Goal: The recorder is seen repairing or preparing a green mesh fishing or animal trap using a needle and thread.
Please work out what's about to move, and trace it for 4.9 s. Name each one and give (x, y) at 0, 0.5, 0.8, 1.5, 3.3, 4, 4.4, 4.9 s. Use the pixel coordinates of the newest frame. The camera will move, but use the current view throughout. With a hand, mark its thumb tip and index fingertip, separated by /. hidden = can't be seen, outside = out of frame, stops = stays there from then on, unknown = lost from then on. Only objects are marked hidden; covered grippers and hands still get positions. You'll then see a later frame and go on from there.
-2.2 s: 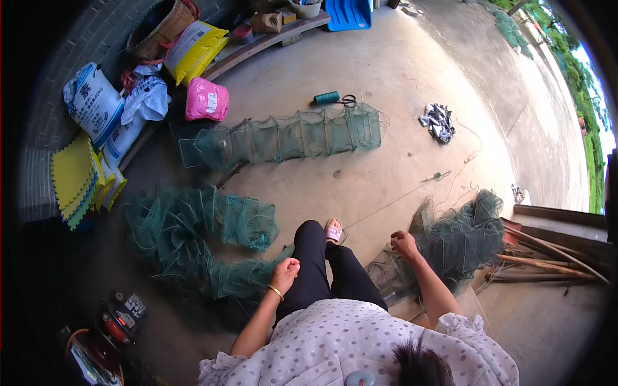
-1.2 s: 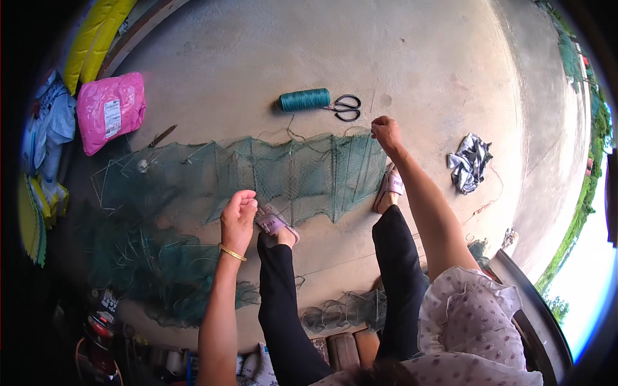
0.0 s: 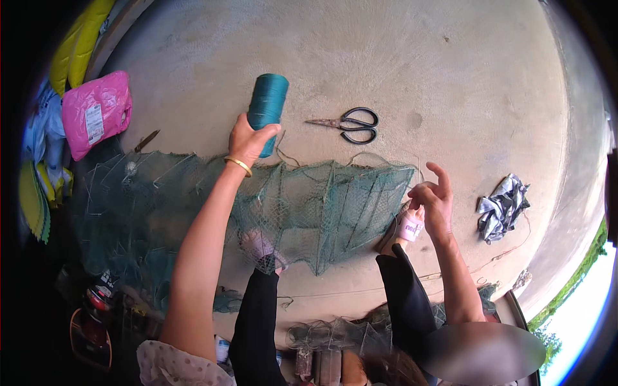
teal thread spool: (267, 112) (190, 318) (177, 371) outside (380, 356) (406, 373) (359, 372) (326, 282)
long green mesh trap: (261, 207) (261, 207) (261, 207) (261, 207) (261, 207) (210, 194) (233, 200) (297, 185)
metal needle with thread: (420, 174) (301, 359) outside hidden hidden hidden hidden hidden
left hand: (274, 126)/(261, 115) (198, 331)/(201, 304) (185, 385)/(189, 357) outside (376, 375)/(364, 353) outside/(399, 361) (366, 384)/(354, 360) (320, 289)/(313, 273)
right hand: (420, 184)/(423, 167) (300, 378)/(290, 361) outside unknown

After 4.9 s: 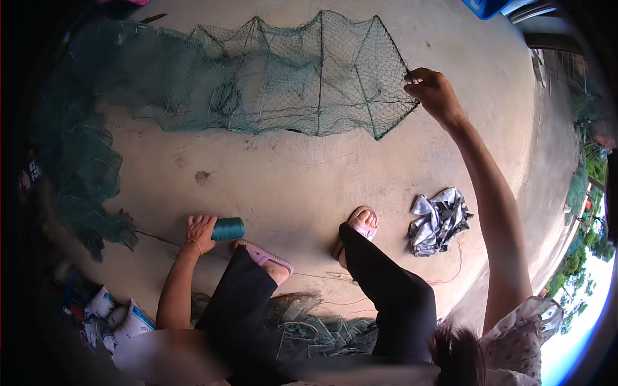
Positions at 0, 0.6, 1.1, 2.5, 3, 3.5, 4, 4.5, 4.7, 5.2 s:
teal thread spool: (223, 229) (218, 216) stops
long green mesh trap: (246, 82) (251, 83) (250, 72) (223, 131) stops
metal needle with thread: hidden (404, 53) (413, 55) hidden hidden (336, 215) (332, 189) (411, 169) (454, 158) (427, 99)
left hand: (214, 241)/(213, 218) (252, 170)/(264, 153) (319, 108)/(313, 99) (221, 175)/(222, 161) (239, 201)/(228, 189) (253, 208)/(243, 199) (276, 223)/(265, 218) (276, 228)/(265, 227) (280, 223)/(267, 222) (276, 205)/(265, 210)
right hand: (407, 86)/(406, 76) (398, 72)/(395, 66) (418, 76)/(417, 60) (583, 156)/(578, 149) (586, 133)/(584, 127) (346, 220)/(351, 224) (339, 201)/(330, 193) (371, 237)/(374, 239) (445, 172)/(439, 177) (429, 112)/(421, 117)

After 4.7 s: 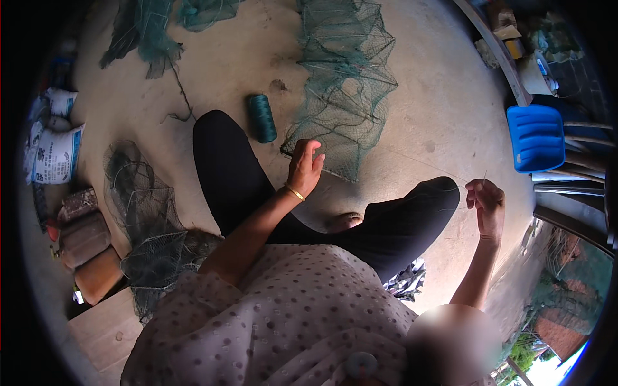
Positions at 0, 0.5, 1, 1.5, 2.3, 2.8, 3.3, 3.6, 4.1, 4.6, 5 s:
metal needle with thread: (485, 178) (475, 157) (418, 153) (348, 153) (343, 150) hidden hidden hidden hidden hidden hidden
left hand: (322, 156)/(319, 143) (327, 144)/(318, 139) (328, 146)/(323, 144) (327, 147)/(322, 145) stops
right hand: (476, 183)/(469, 187) (471, 164)/(464, 166) (368, 166)/(370, 163) (354, 159)/(357, 158) (350, 154)/(351, 154) (352, 163)/(352, 162) stops

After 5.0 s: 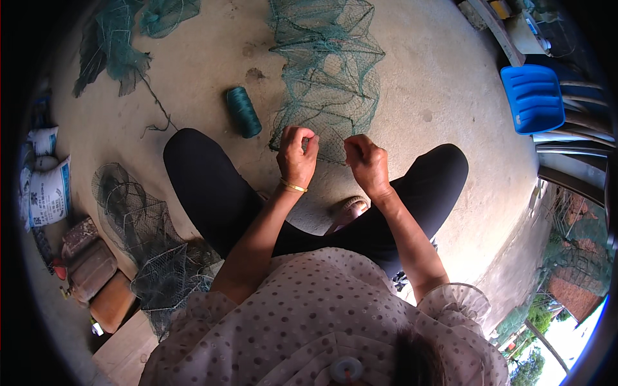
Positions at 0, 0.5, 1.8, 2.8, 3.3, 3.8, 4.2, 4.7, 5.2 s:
metal needle with thread: hidden hidden (323, 134) (326, 123) (336, 127) hidden hidden hidden (413, 200)
left hand: (313, 137)/(311, 134) (313, 137)/(310, 135) (309, 137)/(311, 130) (332, 134)/(328, 132) (335, 127)/(334, 130) (336, 125)/(331, 123) (324, 115)/(325, 115) (329, 113)/(326, 116) (319, 110)/(315, 115)
right hand: (348, 146)/(348, 143) (343, 143)/(343, 141) (330, 141)/(328, 139) (343, 135)/(349, 120) (347, 131)/(341, 111) (322, 117)/(327, 116) (265, 117)/(272, 111) (285, 201)/(279, 189) (406, 211)/(400, 216)

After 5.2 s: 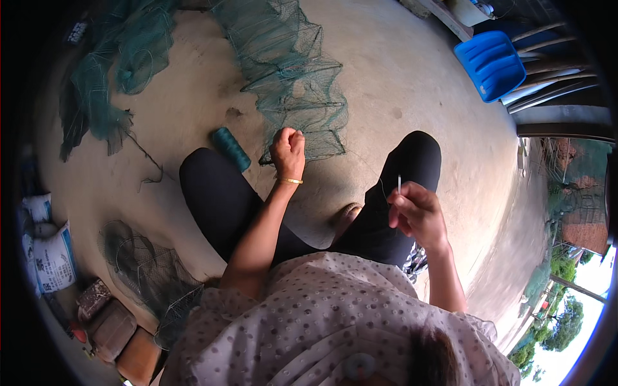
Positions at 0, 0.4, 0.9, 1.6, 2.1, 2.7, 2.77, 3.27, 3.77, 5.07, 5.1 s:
long green mesh trap: (290, 71) (290, 71) (290, 71) (290, 71) (290, 71) (295, 75) (298, 70) (293, 74) (293, 71) (295, 90) (295, 90)
metal needle with thread: (399, 184) (344, 149) (380, 127) (371, 200) (365, 186) (418, 210) (426, 213) (396, 188) (458, 158) hidden hidden
left hand: (299, 132)/(296, 137) (300, 134)/(297, 139) (302, 136)/(299, 138) (310, 135)/(306, 138) (251, 111)/(250, 114) (253, 95)/(256, 99) (255, 88)/(258, 92) (255, 78)/(256, 82) (254, 87)/(253, 90) (322, 153)/(319, 155) (323, 155)/(320, 157)
right hand: (395, 196)/(392, 202) (345, 151)/(346, 146) (384, 134)/(374, 126) (373, 206)/(371, 215) (363, 191)/(364, 200) (429, 191)/(424, 201) (438, 193)/(430, 203) (416, 177)/(408, 184) (487, 178)/(478, 167) (516, 323)/(519, 328) (505, 327)/(509, 332)

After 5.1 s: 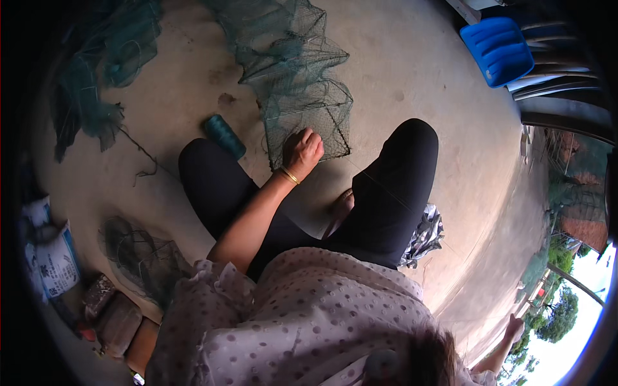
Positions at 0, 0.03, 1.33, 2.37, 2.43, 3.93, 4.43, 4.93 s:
metal needle with thread: hidden hidden (343, 249) (328, 142) (337, 143) hidden hidden hidden
left hand: (319, 140)/(316, 143) (320, 142)/(317, 144) (320, 159)/(312, 156) (308, 152)/(302, 153) (308, 152)/(302, 152) (277, 129)/(273, 132) (300, 156)/(291, 164) (262, 182)/(252, 181)
right hand: (513, 314)/(515, 319) (502, 317)/(505, 323) (344, 254)/(337, 247) (329, 150)/(330, 150) (335, 149)/(337, 149) (489, 237)/(485, 239) (547, 145)/(540, 104) outside

